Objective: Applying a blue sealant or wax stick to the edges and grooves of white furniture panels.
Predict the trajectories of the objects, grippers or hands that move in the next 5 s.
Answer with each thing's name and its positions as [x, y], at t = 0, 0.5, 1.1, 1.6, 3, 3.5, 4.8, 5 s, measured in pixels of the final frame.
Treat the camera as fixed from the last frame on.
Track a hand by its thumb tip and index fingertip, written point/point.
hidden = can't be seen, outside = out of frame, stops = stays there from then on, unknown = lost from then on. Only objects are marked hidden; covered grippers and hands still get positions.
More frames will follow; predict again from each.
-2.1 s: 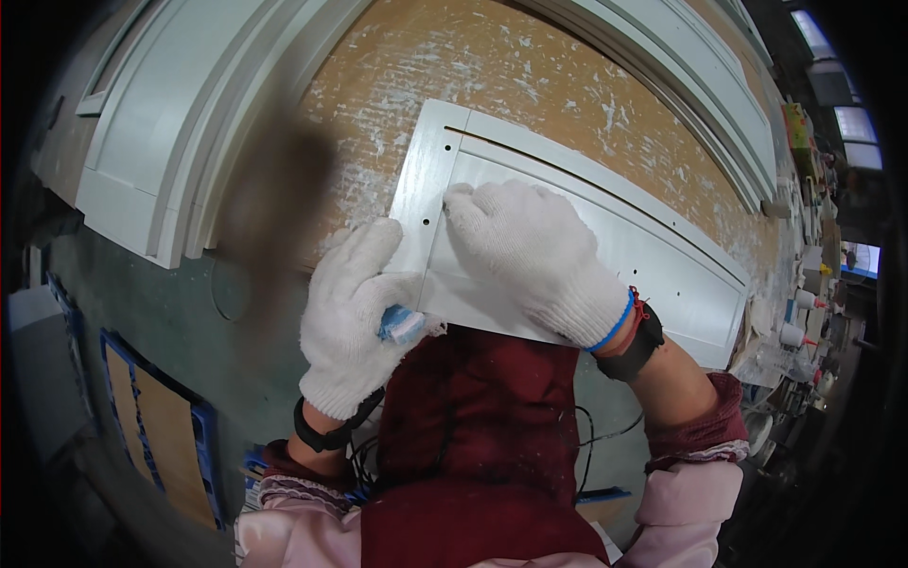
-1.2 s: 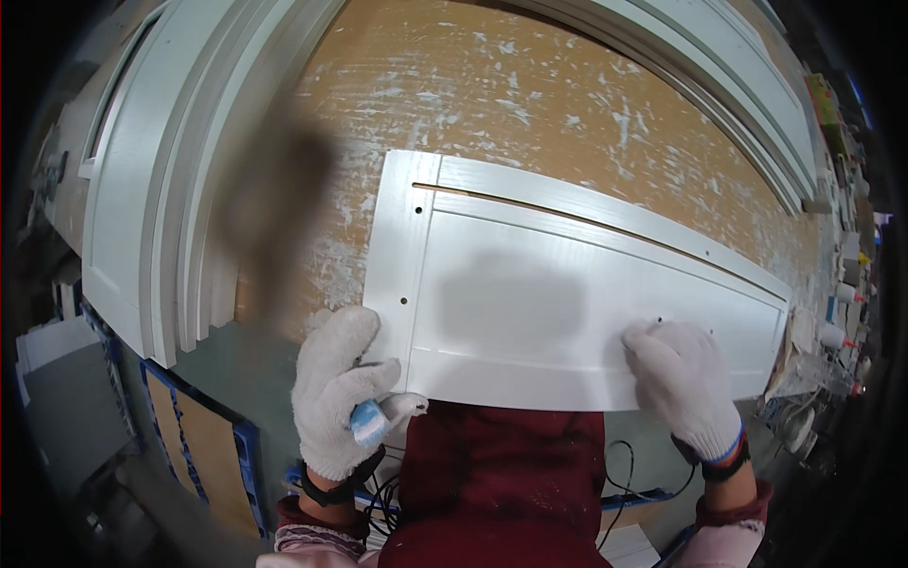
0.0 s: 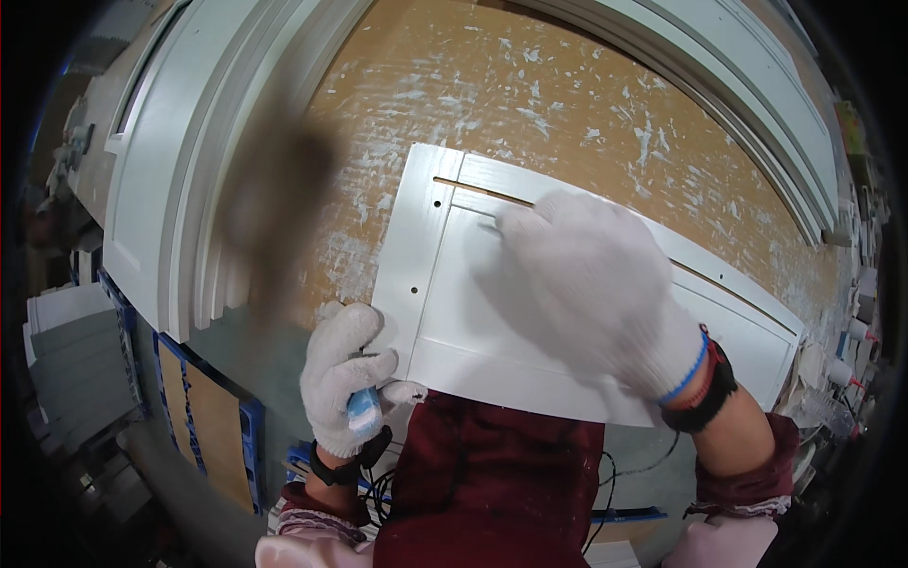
white grooved furniture panel: [603, 315] [630, 321] [630, 324] [628, 311] [585, 302] [596, 306] [673, 336] [663, 332]
blue wax stick: [363, 412] [367, 402] [369, 400] [369, 401] [362, 413] [367, 411] [509, 436] [548, 431]
thin metal blade: [487, 227] [466, 231] [456, 199] hidden hidden hidden hidden [773, 346]
left hand: [431, 406]/[387, 368] [420, 382]/[385, 355] [419, 378]/[386, 352] [426, 390]/[384, 349] [430, 397]/[382, 370] [430, 393]/[379, 364] [530, 412]/[540, 400] [556, 403]/[574, 397]
right hand: [529, 266]/[526, 256] [505, 290]/[504, 279] [489, 228]/[488, 219] [493, 237]/[495, 228] [563, 313]/[544, 280] [488, 279]/[484, 256] [767, 381]/[769, 371] [773, 353]/[774, 348]

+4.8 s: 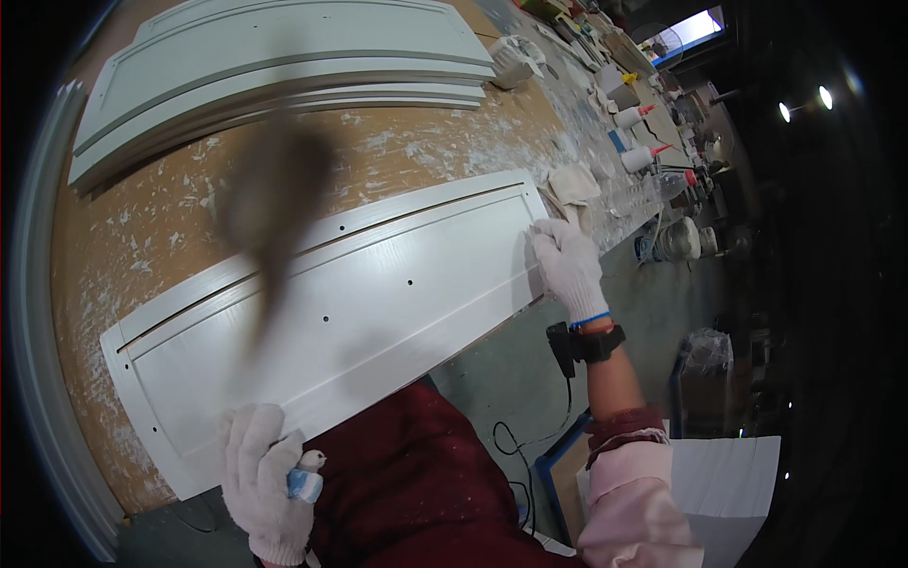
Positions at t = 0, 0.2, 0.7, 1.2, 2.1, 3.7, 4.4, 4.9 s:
white grooved furniture panel: [366, 302] [361, 306] [358, 310] [335, 332] [314, 383] [371, 328] stops
blue wax stick: [302, 484] [331, 458] [329, 466] [298, 488] [276, 527] [538, 367] [555, 293] [546, 311]
thin metal blade: hidden [519, 207] [518, 249] [514, 305] hidden hidden [439, 148] [439, 148]
left hand: [308, 455]/[289, 444] [326, 432]/[315, 421] [328, 436]/[317, 424] [306, 456]/[285, 453] [292, 491]/[257, 498] [468, 462]/[449, 382] [385, 401]/[387, 344] [381, 400]/[382, 342]
right hand: [535, 237]/[535, 226] [522, 212]/[525, 206] [438, 249]/[434, 236] [526, 312]/[512, 297] [477, 343]/[459, 327] [527, 381]/[528, 345] [559, 301]/[558, 279] [551, 314]/[547, 295]

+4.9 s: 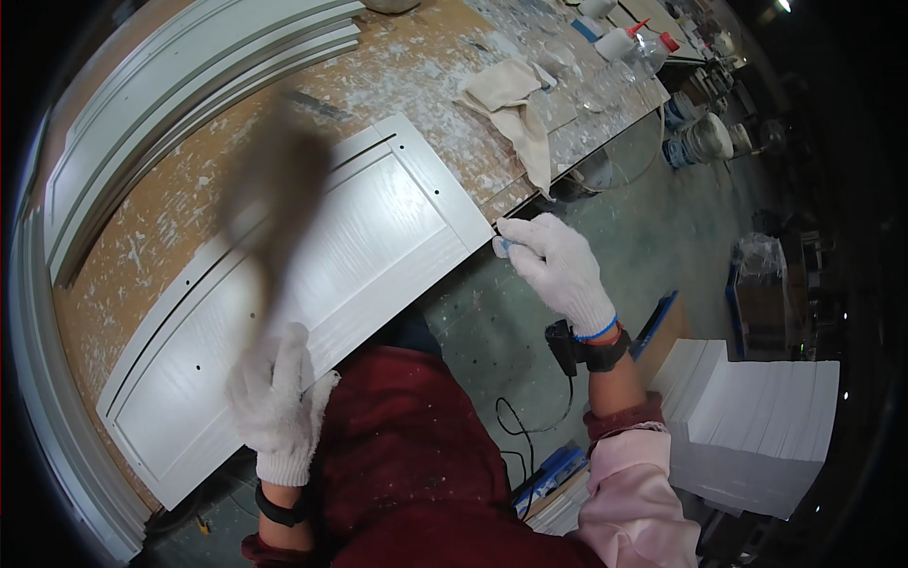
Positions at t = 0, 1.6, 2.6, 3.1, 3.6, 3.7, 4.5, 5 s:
white grooved furniture panel: [272, 315] [273, 312] [272, 311] [273, 311] [274, 313] [273, 312] [264, 338] [272, 336]
blue wax stick: [505, 247] [503, 239] [507, 229] [504, 232] [479, 261] [481, 265] [516, 214] [430, 137]
left hand: [318, 383]/[289, 328] [320, 380]/[290, 329] [301, 374]/[289, 327] [302, 374]/[289, 324] [304, 372]/[291, 324] [304, 373]/[290, 324] [298, 381]/[303, 358] [294, 390]/[292, 361]
right hand: [511, 249]/[502, 226] [511, 246]/[511, 215] [514, 244]/[509, 213] [513, 243]/[504, 215] [489, 275]/[479, 244] [491, 277]/[482, 244] [507, 226]/[505, 187] [431, 146]/[412, 121]

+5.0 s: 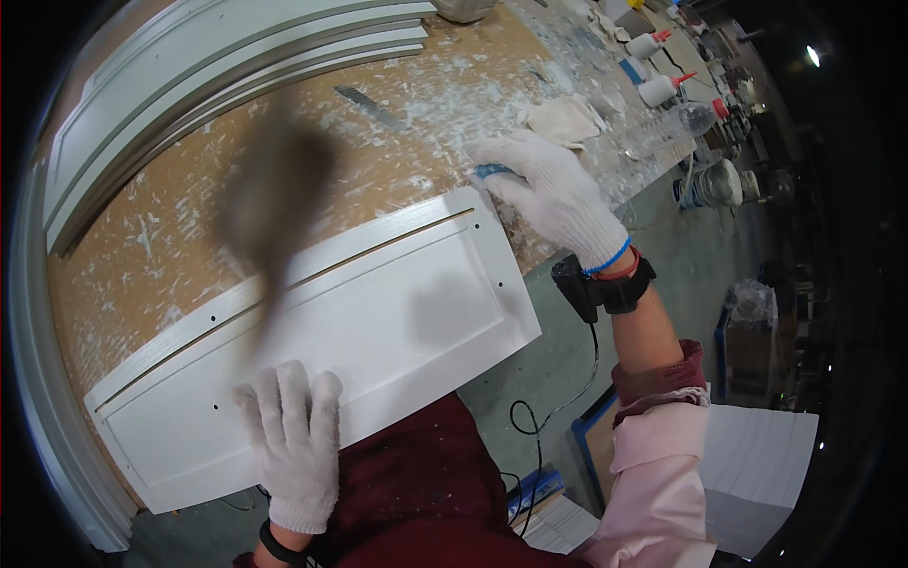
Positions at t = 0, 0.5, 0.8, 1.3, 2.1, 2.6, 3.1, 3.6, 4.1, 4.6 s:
blue wax stick: [491, 172] [474, 179] [472, 180] [486, 172] [460, 180] [497, 200] [483, 220] [490, 213] stops
right hand: [490, 181]/[474, 150] [490, 182]/[465, 162] [491, 182]/[461, 162] [496, 178]/[470, 162] [469, 187]/[448, 170] [489, 206]/[483, 176] [479, 230]/[478, 197] [483, 218]/[485, 189] [483, 215]/[482, 182] [478, 220]/[474, 185]

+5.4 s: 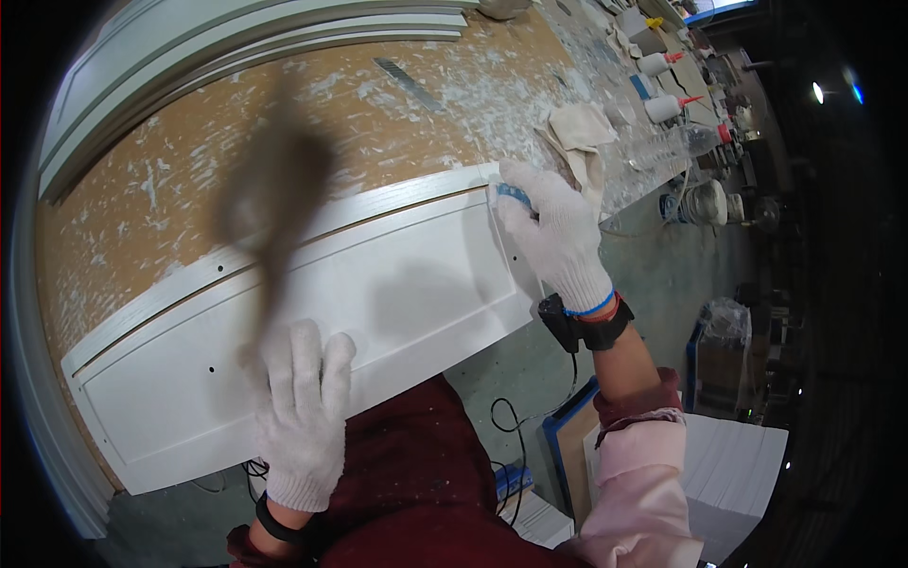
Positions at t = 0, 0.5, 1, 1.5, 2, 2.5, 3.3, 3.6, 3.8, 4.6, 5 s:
blue wax stick: [511, 193] [509, 192] [501, 153] [501, 137] [522, 147] [517, 144] [342, 370] [294, 367] [295, 394] [369, 411] [367, 401]
beige cloth rag: [580, 136] [580, 136] [580, 136] [580, 136] [580, 136] [580, 136] [580, 136] [580, 136] [585, 134] [535, 144] [527, 105]
left hand: [317, 380]/[329, 339] [318, 377]/[331, 337] [317, 380]/[329, 338] [321, 378]/[330, 341] [319, 379]/[329, 344] [318, 380]/[327, 340] [384, 399]/[374, 335] [330, 375]/[313, 353] [320, 384]/[295, 378] [356, 397]/[357, 380] [362, 387]/[356, 374]
right hand: [503, 201]/[501, 170] [506, 191]/[500, 167] [489, 161]/[489, 138] [486, 144]/[480, 125] [517, 152]/[514, 132] [511, 146]/[509, 127] [357, 403]/[364, 357] [522, 249]/[546, 201] [550, 186]/[559, 153] [490, 185]/[491, 175] [480, 125]/[483, 118]

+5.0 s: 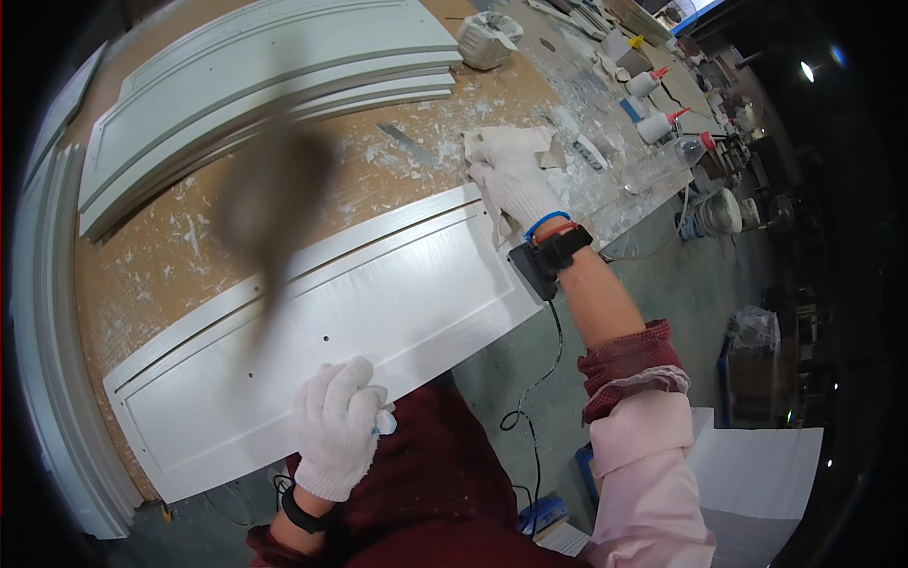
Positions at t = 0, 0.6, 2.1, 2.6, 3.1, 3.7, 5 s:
white grooved furniture panel: [312, 342] [309, 342] [311, 344] [310, 346] [310, 345] [307, 344] [305, 305]
blue wax stick: [384, 423] [380, 419] [522, 172] [488, 171] [492, 172] [530, 209] [200, 472]
beige cloth rag: [506, 151] [508, 147] [549, 146] stops
left hand: [380, 412]/[373, 398] [378, 408]/[370, 396] [365, 415]/[365, 375] [352, 400]/[360, 373] [353, 402]/[363, 373] [381, 375]/[390, 356] [294, 405]/[302, 390]
right hand: [469, 174]/[472, 167] [471, 166]/[474, 162] [512, 181]/[510, 159] [478, 175]/[472, 160] [486, 173]/[480, 159] [520, 217]/[512, 194] [213, 479]/[175, 457]

